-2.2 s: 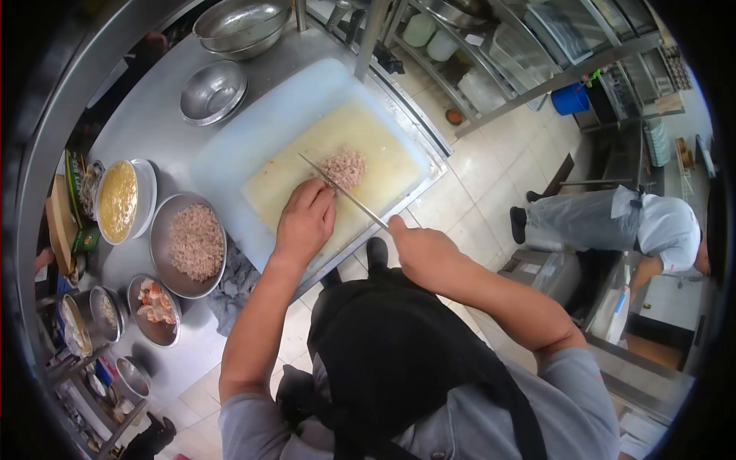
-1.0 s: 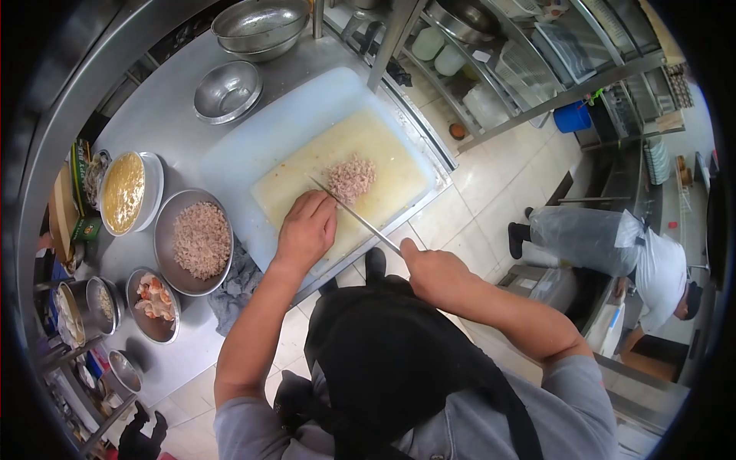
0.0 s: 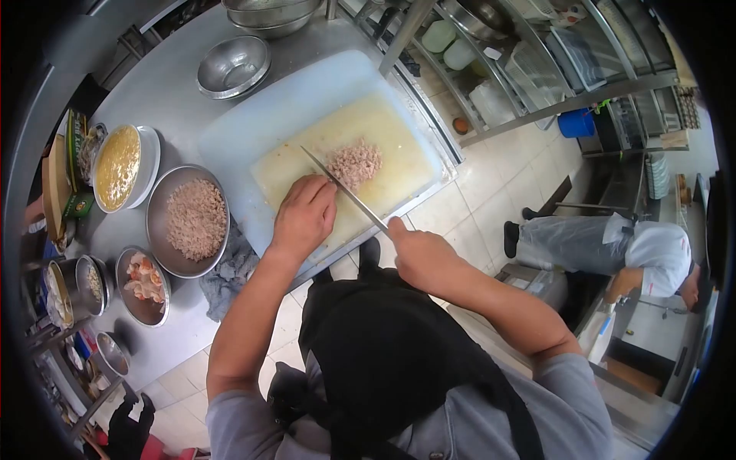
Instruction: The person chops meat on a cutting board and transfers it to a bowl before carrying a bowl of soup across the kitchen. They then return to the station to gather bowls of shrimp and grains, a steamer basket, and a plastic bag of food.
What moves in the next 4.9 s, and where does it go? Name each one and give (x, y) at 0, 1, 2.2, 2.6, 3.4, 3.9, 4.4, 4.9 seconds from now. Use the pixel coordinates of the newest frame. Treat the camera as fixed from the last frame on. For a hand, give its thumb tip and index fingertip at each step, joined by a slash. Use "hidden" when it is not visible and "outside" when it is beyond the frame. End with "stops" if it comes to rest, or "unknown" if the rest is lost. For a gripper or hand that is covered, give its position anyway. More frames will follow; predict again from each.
knife with orange handle: (363, 208) (359, 207) (364, 222) (350, 212) (372, 240) (367, 237) (364, 238) (352, 231)
left hand: (328, 198)/(332, 188) (329, 204)/(333, 192) (318, 207)/(323, 196) (317, 212)/(322, 203) (318, 214)/(320, 207) (316, 209)/(317, 205) (314, 209)/(315, 207) (310, 210)/(311, 207)
right hand: (405, 252)/(401, 233) (398, 248)/(392, 224) (411, 266)/(404, 245) (393, 252)/(387, 233) (417, 282)/(410, 263) (415, 277)/(406, 257) (411, 279)/(403, 260) (396, 272)/(389, 256)

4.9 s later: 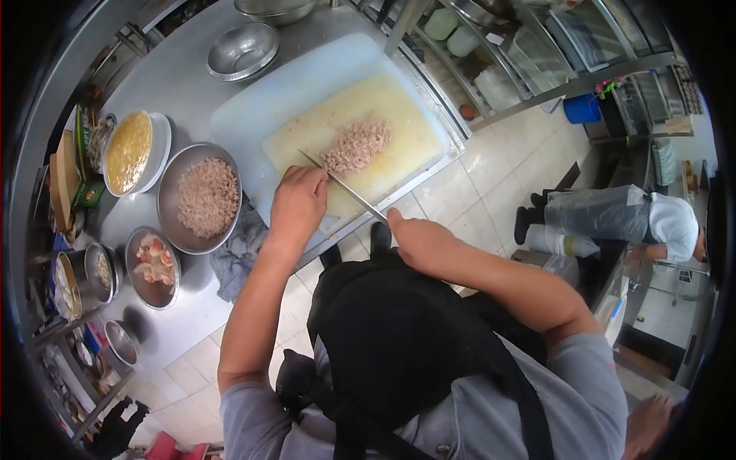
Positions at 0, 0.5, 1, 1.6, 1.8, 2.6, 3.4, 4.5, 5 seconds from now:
knife with orange handle: (363, 202) (355, 199) (364, 194) (424, 176) (423, 176) (315, 206) (433, 212) (387, 200) (389, 203)
pile of chopped meat: (357, 146) (357, 146) (357, 146) (369, 138) (382, 136) (243, 155) (382, 152) (353, 168) (361, 179)
left hand: (321, 181)/(323, 179) (324, 182)/(321, 181) (323, 182)/(321, 175) (364, 148)/(345, 126) (379, 147)/(361, 117) (258, 171)/(239, 144) (302, 174)/(298, 152) (316, 158)/(325, 142) (355, 190)/(340, 166)
right hand: (408, 243)/(401, 226) (401, 236)/(392, 219) (409, 236)/(401, 214) (444, 203)/(436, 188) (444, 204)/(434, 187) (339, 222)/(321, 201) (440, 254)/(435, 233) (408, 227)/(399, 209) (415, 227)/(397, 207)

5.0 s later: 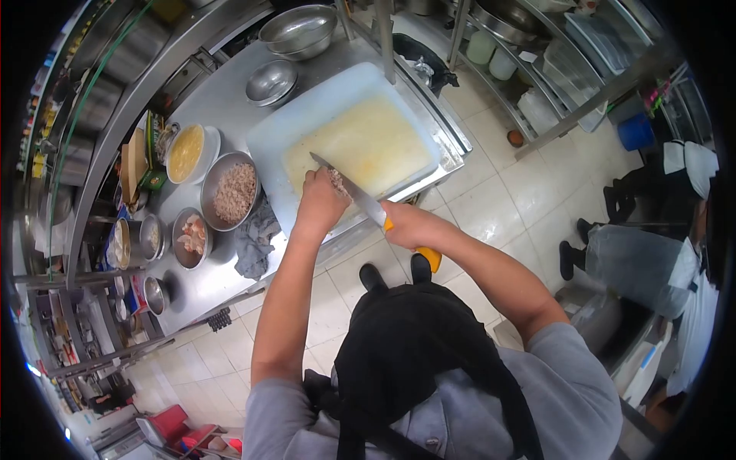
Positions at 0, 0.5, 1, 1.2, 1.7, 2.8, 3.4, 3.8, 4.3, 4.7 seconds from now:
knife with orange handle: (373, 208) (369, 201) (299, 198) (271, 200) (408, 208) (414, 207) (369, 132) (303, 135) (337, 139) (337, 139)
pile of chopped meat: (338, 183) (325, 179) (235, 185) (210, 201) hidden hidden hidden hidden hidden hidden
left hand: (342, 194)/(332, 174) (327, 182)/(321, 169) (250, 186)/(242, 174) (216, 199)/(208, 185) (272, 198)/(270, 185) (337, 167)/(338, 164) (216, 222)/(215, 220) (206, 240)/(206, 235) (172, 177)/(177, 172) (166, 176)/(171, 169)
right hand: (394, 231)/(384, 214) (386, 224)/(380, 208) (305, 219)/(304, 201) (273, 217)/(274, 201) (406, 248)/(405, 229) (428, 239)/(423, 222) (392, 158)/(384, 142) (279, 150)/(280, 144) (204, 123)/(209, 138) (203, 114)/(203, 134)

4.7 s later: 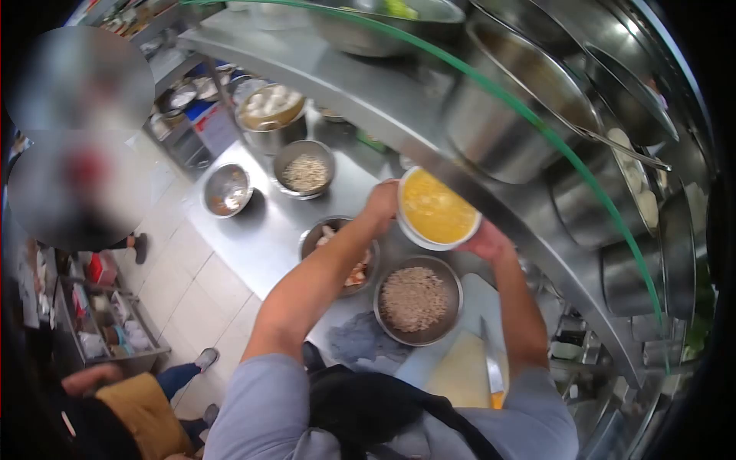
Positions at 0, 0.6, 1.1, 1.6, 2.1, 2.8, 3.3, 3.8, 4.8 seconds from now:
white bowl of yellow soup on a plate: (438, 208) (396, 251) (191, 331) (84, 324) (56, 308) (45, 322) (50, 323) hidden hidden
left hand: (402, 185)/(411, 187) (362, 210)/(373, 211) (198, 274)/(215, 275) (100, 300)/(108, 294) (69, 317)/(72, 310) (56, 336)/(57, 332) (61, 344)/(62, 341) (71, 284)/(74, 285) (323, 268)/(356, 249)
right hand: (481, 206)/(456, 209) (459, 241)/(427, 244) (282, 290)/(258, 294) (123, 274)/(125, 288) (73, 273)/(80, 284) (51, 306)/(55, 316) (68, 319)/(60, 311) (100, 297)/(104, 300) (288, 368)/(292, 366)

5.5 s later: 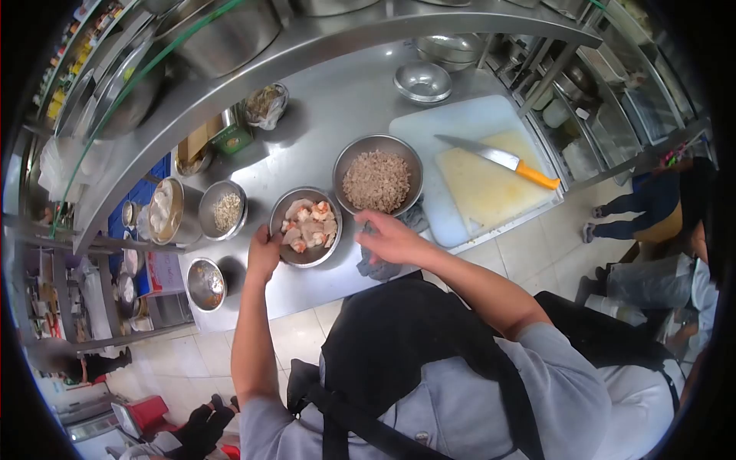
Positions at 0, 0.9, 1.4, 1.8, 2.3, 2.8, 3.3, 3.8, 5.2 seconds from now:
steel bowl of shrimp: (306, 227) (375, 173) (379, 173) (375, 187) hidden hidden hidden (178, 370) (161, 326)
large steel bowl of chopped meat: (377, 176) (387, 178) (384, 177) (389, 186) (373, 170) (372, 198) (255, 331) (191, 358) (169, 318)
steel bowl of grains: (222, 209) (225, 209) (276, 171) (381, 159) (373, 178) (359, 188) (259, 347) (192, 381) (168, 345)
bamboo steamer basket of dumplings: (164, 209) (164, 209) (164, 209) (164, 209) (164, 209) (164, 209) (164, 209) (164, 209) (235, 212)
steel pot: (184, 216) (184, 216) (184, 216) (184, 216) (184, 216) (184, 216) (184, 216) (184, 216) (245, 226)
left hand: (280, 238)/(278, 232) (217, 230)/(215, 232) (256, 204)/(258, 204) (350, 167)/(335, 156) (338, 170)/(319, 167) (331, 206)/(315, 194) (214, 376)/(219, 352) (191, 386)/(194, 373) (196, 321)/(197, 305)
right hand: (358, 238)/(356, 227) (417, 163)/(415, 164) (414, 169)/(417, 159) (419, 160)/(409, 163) (415, 157)/(401, 157) (388, 186)/(382, 173) (285, 329)/(272, 308) (192, 358)/(189, 339) (272, 228)/(274, 219)

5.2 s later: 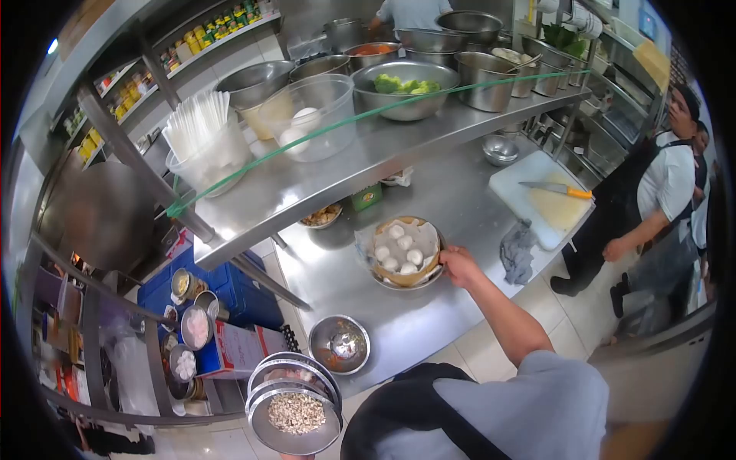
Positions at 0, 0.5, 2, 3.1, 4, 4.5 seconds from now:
steel bowl of shrimp: (293, 390) (290, 385) (414, 325) (428, 309) stops
large steel bowl of chopped meat: (293, 383) (285, 382) (412, 320) (427, 304) stops
steel bowl of grains: (296, 416) (307, 396) (420, 341) (433, 321) stops
bamboo steamer basket of dumplings: (403, 248) (425, 237) (419, 216) (466, 188) stops
steel pot: (407, 263) (423, 261) (415, 252) (415, 252) (423, 233) (425, 235)
clear plastic bag of food: hidden hidden (412, 263) (410, 230) (426, 197) (418, 218)
left hand: (335, 381)/(330, 365) (293, 403)/(274, 387) (398, 361)/(387, 351) (390, 195)/(393, 197) (390, 200)/(401, 202) (401, 181)/(398, 180)
right hand: (438, 258)/(434, 253) (456, 241)/(445, 238) (439, 196)/(444, 203) (432, 229)/(437, 213) (421, 130)/(416, 143) (434, 213)/(426, 206)

